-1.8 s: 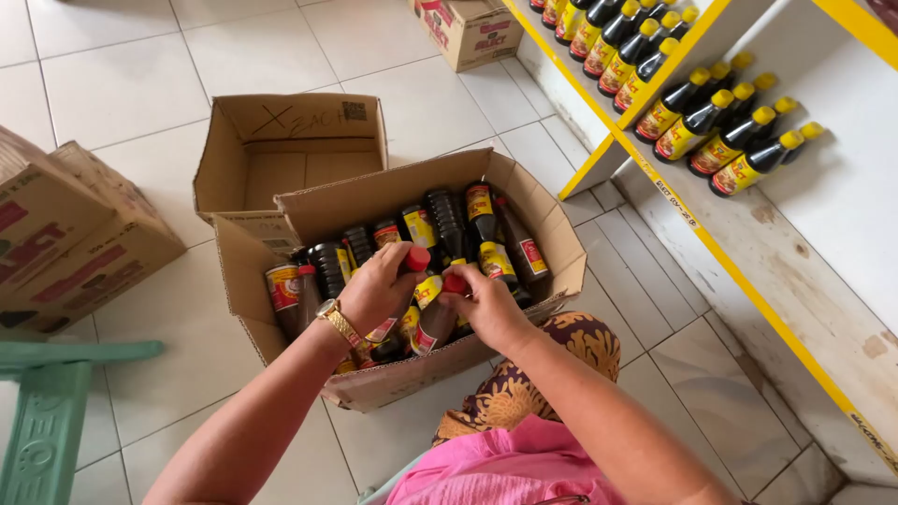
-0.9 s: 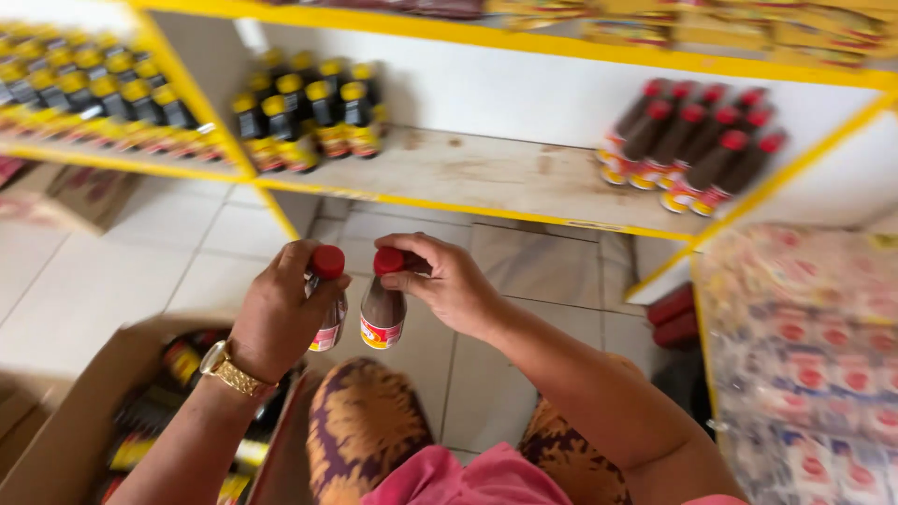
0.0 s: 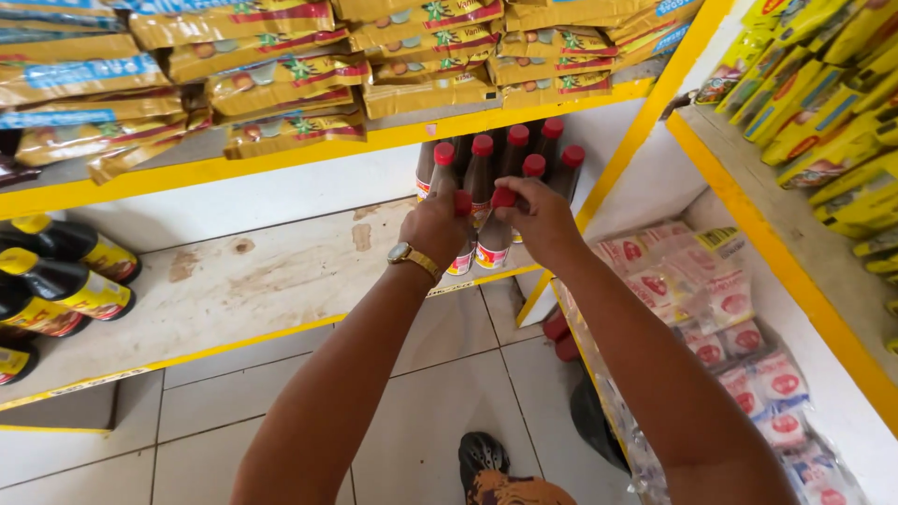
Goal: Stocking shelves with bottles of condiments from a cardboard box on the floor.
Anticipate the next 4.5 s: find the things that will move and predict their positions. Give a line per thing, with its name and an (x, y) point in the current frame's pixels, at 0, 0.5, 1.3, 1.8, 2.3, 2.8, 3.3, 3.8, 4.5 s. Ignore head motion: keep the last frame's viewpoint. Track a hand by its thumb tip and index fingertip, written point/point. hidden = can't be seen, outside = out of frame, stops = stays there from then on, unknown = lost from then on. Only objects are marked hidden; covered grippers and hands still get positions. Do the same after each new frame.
red-capped brown sauce bottle: (459, 238) (461, 224) (459, 208) stops
red-capped brown sauce bottle: (494, 231) (491, 212) (495, 204) (497, 206) (498, 208) (498, 208) (498, 208) (493, 201) (481, 221)
left hand: (469, 219)/(453, 197) (475, 219)/(444, 185) (470, 232)/(447, 233) (452, 241)/(428, 229) (421, 187)/(421, 180) (423, 182)/(420, 174) (427, 205)/(410, 188) (462, 240)/(449, 226) (303, 411)/(302, 387)
right hand: (499, 214)/(498, 184) (495, 192)/(496, 160) (488, 253)/(500, 230) (485, 261)/(495, 237) (487, 266)/(508, 233) (484, 265)/(504, 233) (497, 254)/(514, 229) (473, 238)/(489, 222) (446, 337)/(447, 321)

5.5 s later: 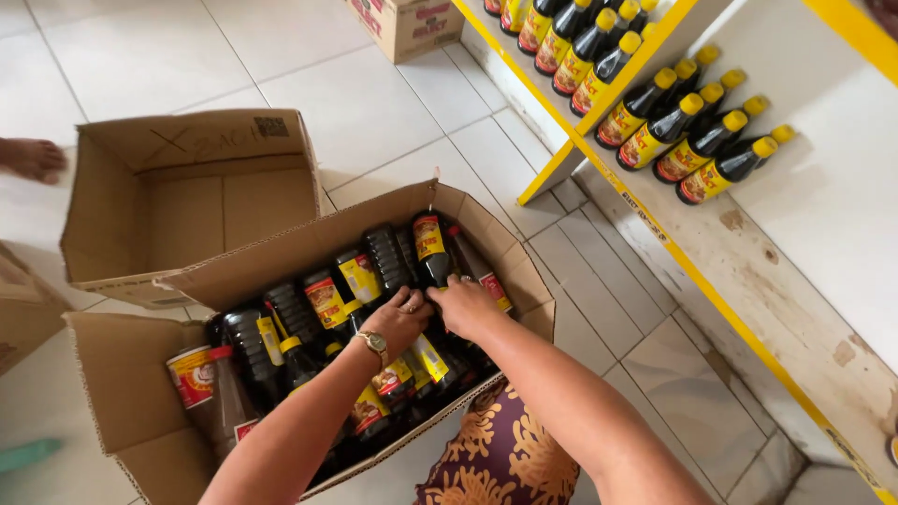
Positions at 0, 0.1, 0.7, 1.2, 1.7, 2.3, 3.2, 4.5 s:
yellow-capped soy sauce bottle: (387, 260) (387, 260) (394, 261) (398, 260) (478, 269) (660, 216) (706, 171) (677, 162)
yellow-capped soy sauce bottle: (431, 247) (431, 247) (438, 245) (448, 247) (509, 271) (692, 248) (726, 199) (705, 189)
left hand: (408, 333)/(420, 320) (408, 330)/(422, 316) (400, 323)/(418, 302) (398, 316)/(422, 292) (508, 267)/(485, 245) (705, 200)/(681, 162) (733, 166)/(721, 144) (654, 193)/(655, 170)
right hand: (442, 309)/(432, 296) (443, 311)/(430, 290) (453, 295)/(448, 279) (461, 268)/(476, 252) (533, 267)/(537, 251) (730, 240)/(753, 210) (743, 183)/(768, 169) (687, 204)/(713, 200)

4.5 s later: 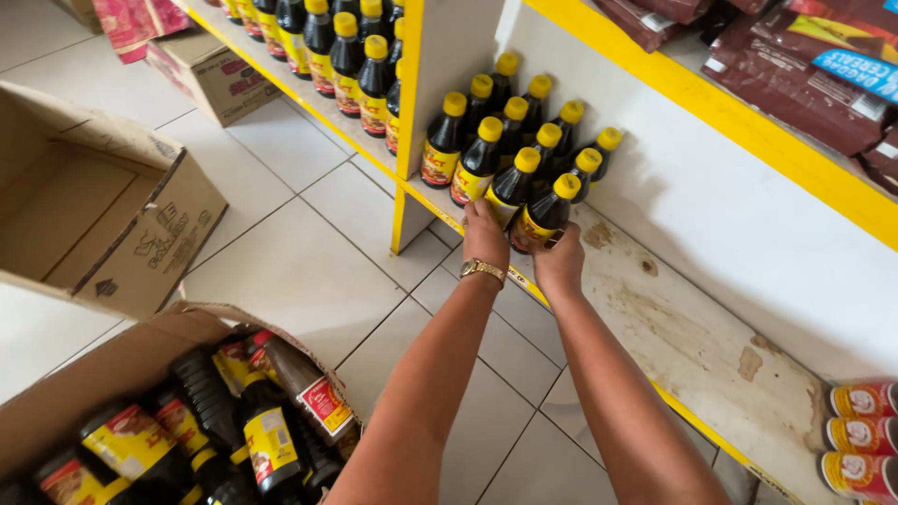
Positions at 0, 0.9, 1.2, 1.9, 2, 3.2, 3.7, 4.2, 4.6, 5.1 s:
yellow-capped soy sauce bottle: outside outside outside outside outside outside outside outside outside (539, 379)
yellow-capped soy sauce bottle: (271, 442) (271, 442) (271, 442) (269, 441) (276, 442) (264, 489) outside outside outside (599, 389)
left hand: (495, 228)/(487, 203) outside outside outside outside outside outside outside outside (565, 368)/(547, 330)
right hand: (527, 238)/(555, 226) (292, 453)/(298, 445) (226, 470)/(229, 455) (242, 468)/(272, 398) (244, 470)/(275, 398) (177, 502)/(209, 437) outside outside outside/(384, 472) (616, 383)/(631, 339)

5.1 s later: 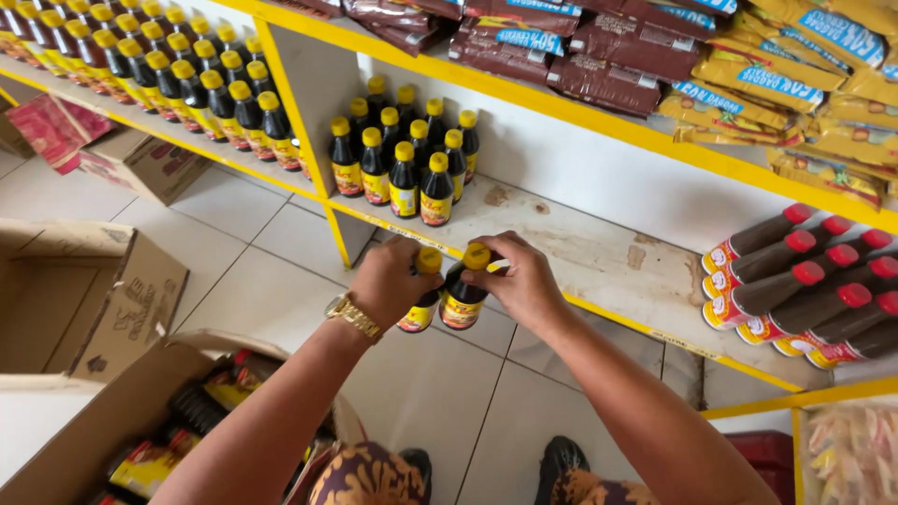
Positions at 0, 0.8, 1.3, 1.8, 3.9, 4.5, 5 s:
yellow-capped soy sauce bottle: (420, 292) (495, 165) (497, 154) (491, 157) (479, 173) stops
yellow-capped soy sauce bottle: (464, 288) (522, 171) (521, 164) (521, 162) (507, 186) stops
left hand: (440, 281)/(421, 261) (500, 160)/(498, 142) (495, 151)/(491, 128) (516, 191)/(497, 180) unknown
right hand: (466, 276)/(469, 245) (520, 163)/(530, 142) (525, 159)/(529, 135) (518, 185)/(532, 174) (601, 390)/(593, 378) (269, 457)/(251, 445) outside

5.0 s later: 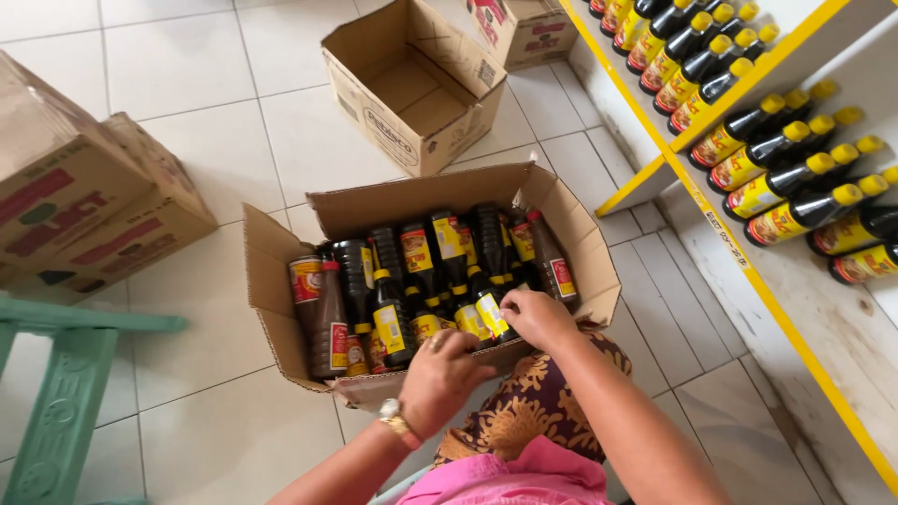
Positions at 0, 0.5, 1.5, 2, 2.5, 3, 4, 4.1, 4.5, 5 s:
yellow-capped soy sauce bottle: (390, 320) (390, 320) (382, 307) (388, 318) (399, 329) (428, 323) (794, 297) (818, 292) (849, 257) (856, 242)
yellow-capped soy sauce bottle: (490, 309) (491, 310) (489, 307) (493, 309) (508, 307) (521, 300) (832, 333) (856, 328) (894, 287) (896, 264)
left hand: (501, 386)/(489, 361) (473, 369)/(474, 359) (408, 354)/(416, 322) (401, 311)/(364, 301) (414, 333)/(388, 306) (445, 339)/(439, 296) (811, 323)/(815, 274) (828, 316)/(840, 273) (859, 277)/(863, 233) (857, 256)/(869, 225)
right hand: (502, 313)/(506, 301) (512, 347)/(505, 320) (481, 321)/(496, 284) (490, 321)/(489, 274) (492, 291)/(504, 272) (530, 291)/(538, 271) (858, 327)/(880, 306) (882, 324)/outside outside outside

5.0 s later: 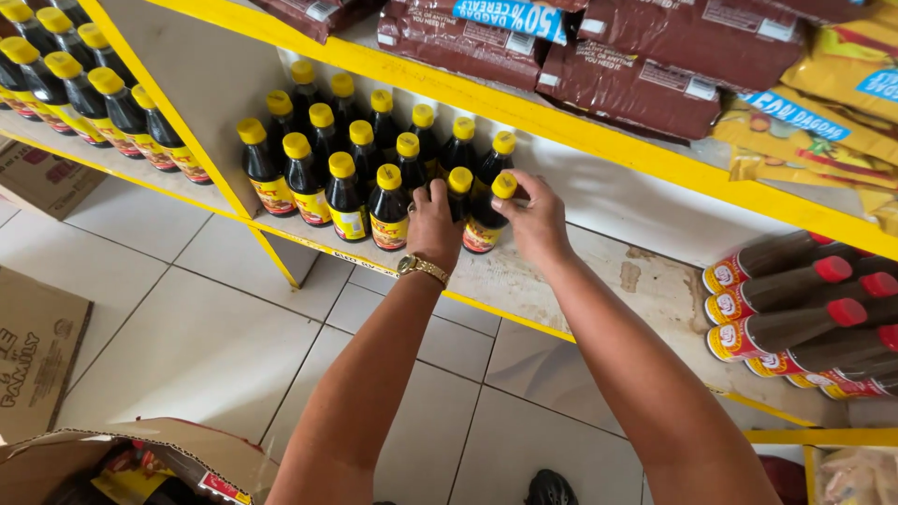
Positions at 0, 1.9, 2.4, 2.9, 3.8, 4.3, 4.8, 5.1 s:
left hand: (463, 222)/(442, 191) (416, 361)/(417, 350) outside outside outside outside outside outside

